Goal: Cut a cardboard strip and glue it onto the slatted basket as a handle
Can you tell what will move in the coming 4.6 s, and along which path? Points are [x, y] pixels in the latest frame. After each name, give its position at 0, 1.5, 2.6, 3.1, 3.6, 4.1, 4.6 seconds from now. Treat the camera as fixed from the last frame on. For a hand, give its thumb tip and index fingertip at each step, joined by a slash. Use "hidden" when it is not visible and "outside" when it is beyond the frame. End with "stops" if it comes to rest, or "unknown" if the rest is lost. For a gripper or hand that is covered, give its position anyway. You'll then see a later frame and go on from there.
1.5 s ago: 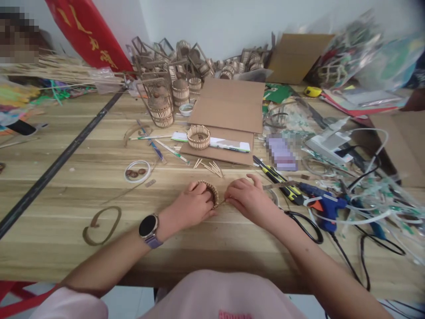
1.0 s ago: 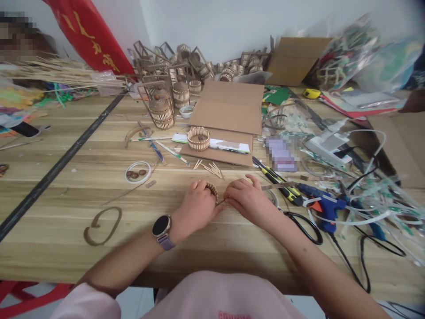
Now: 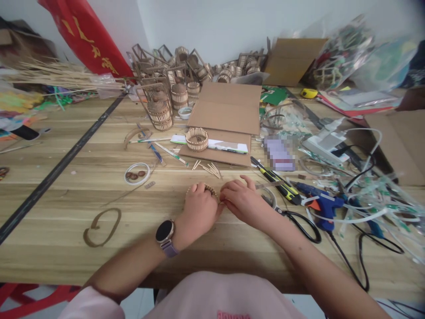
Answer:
round slatted basket with cardboard base: [203, 196] [200, 207] [200, 206] [197, 209] [198, 209] [197, 208] [208, 213]
thin brown cardboard strip: [220, 202] [226, 218] [217, 203] [219, 218] [215, 212] [212, 207] [221, 221]
left hand: [223, 204]/[213, 205] [221, 226]/[208, 219] [219, 215]/[212, 217] [214, 228]/[207, 224] [216, 218]/[207, 216] [213, 213]/[207, 215] [220, 234]/[213, 227]
right hand: [227, 198]/[222, 202] [237, 210]/[238, 216] [220, 193]/[219, 195] [224, 207]/[224, 212] [218, 202]/[217, 205] [214, 199]/[212, 203] [227, 225]/[222, 222]

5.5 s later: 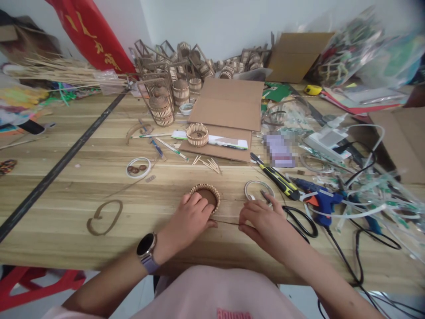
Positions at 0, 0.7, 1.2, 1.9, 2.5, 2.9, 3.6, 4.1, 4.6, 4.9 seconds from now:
thin brown cardboard strip: [227, 222] [225, 202] [220, 204] [220, 203] [216, 205] [221, 206] [214, 223] [215, 214] [216, 202] [214, 200]
left hand: [214, 226]/[208, 215] [214, 215]/[209, 218] [213, 218]/[207, 207] [215, 211]/[212, 214] [213, 209]/[210, 216] [208, 212]/[204, 219] [207, 220]/[202, 217] [208, 221]/[202, 217] [211, 214]/[206, 214] [211, 212]/[207, 212]
right hand: [243, 221]/[244, 228] [234, 194]/[235, 199] [230, 198]/[231, 202] [226, 196]/[224, 202] [220, 205]/[217, 205] [228, 213]/[223, 195] [224, 219]/[226, 217] [227, 211]/[225, 217] [221, 196]/[220, 201] [217, 194]/[218, 199]

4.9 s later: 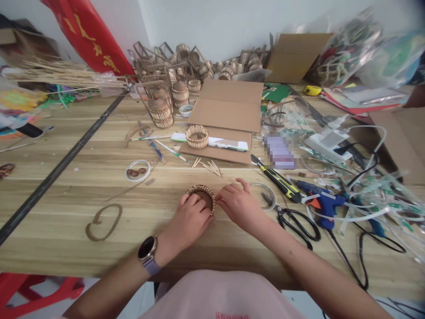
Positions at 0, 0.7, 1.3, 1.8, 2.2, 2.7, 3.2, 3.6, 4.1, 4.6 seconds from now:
round slatted basket with cardboard base: [201, 200] [201, 200] [208, 202] [209, 202] [221, 210] [226, 227] [228, 228] [229, 230] [216, 215] [197, 207]
thin brown cardboard strip: [215, 203] [214, 203] [215, 215] [215, 217] [222, 214] [233, 225] [235, 226] [238, 228] [220, 213] [196, 218]
left hand: [212, 215]/[208, 215] [212, 215]/[212, 215] [206, 219]/[208, 217] [212, 224]/[211, 219] [217, 229]/[212, 191] [232, 251]/[227, 203] [236, 254]/[218, 202] [240, 258]/[219, 206] [224, 237]/[202, 194] [198, 230]/[189, 193]
right hand: [218, 198]/[219, 202] [218, 195]/[215, 190] [216, 210]/[216, 213] [216, 217]/[218, 219] [233, 223]/[233, 226] [246, 252]/[243, 241] [256, 239]/[251, 243] [261, 243]/[255, 249] [258, 232]/[254, 238] [202, 231]/[205, 188]

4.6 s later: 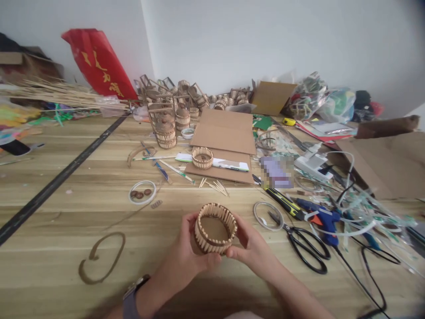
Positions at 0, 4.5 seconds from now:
round slatted basket with cardboard base: [215, 229] [247, 171]
bunch of short wooden sticks: [214, 186] [223, 188]
left hand: [221, 256]/[202, 215] [219, 187]/[218, 179]

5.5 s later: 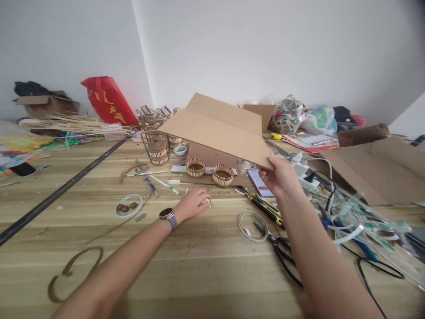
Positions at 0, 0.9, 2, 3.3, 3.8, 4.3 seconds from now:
round slatted basket with cardboard base: [222, 175] [222, 175] [222, 175] [140, 193] [128, 207] [128, 210]
round slatted basket: [195, 167] [195, 167] [197, 167] hidden [100, 218] [100, 218]
large creased cardboard sheet: [218, 128] [220, 147] [251, 143] [215, 162] [215, 184] [215, 183]
bunch of short wooden sticks: [207, 201] [190, 202] [152, 216] stops
left hand: [209, 203]/[209, 200] [194, 201]/[197, 203] [198, 182]/[203, 171] [128, 199]/[125, 199] [117, 217]/[116, 218] [123, 221]/[123, 208]
right hand: [264, 155]/[266, 156] [271, 183]/[273, 186] [294, 184]/[298, 187] [263, 189]/[265, 191] [263, 207]/[267, 209] [270, 209]/[267, 209]

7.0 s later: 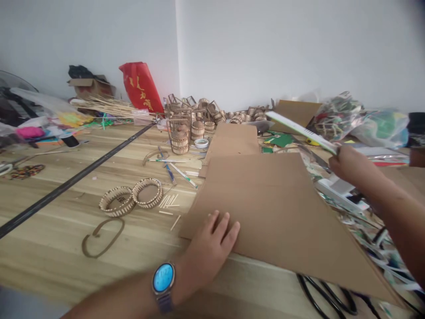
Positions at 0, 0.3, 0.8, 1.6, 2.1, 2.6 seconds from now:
large creased cardboard sheet: [262, 204] [255, 218] [253, 227] [232, 207] [228, 203] [228, 203]
white and green ruler with brown back: [302, 130] [275, 121] [249, 170] [253, 152] [230, 170] [244, 182]
black and white pen: hidden hidden hidden hidden [236, 208] [215, 204]
left hand: [215, 239]/[236, 224] [209, 255]/[233, 236] [193, 248]/[213, 230] [211, 257]/[212, 225] [225, 212]/[224, 206] [218, 185]/[216, 188]
right hand: [324, 156]/[327, 155] [302, 162]/[300, 160] [279, 194]/[277, 192] [273, 177]/[272, 172] [229, 198]/[228, 207] [245, 212]/[238, 224]

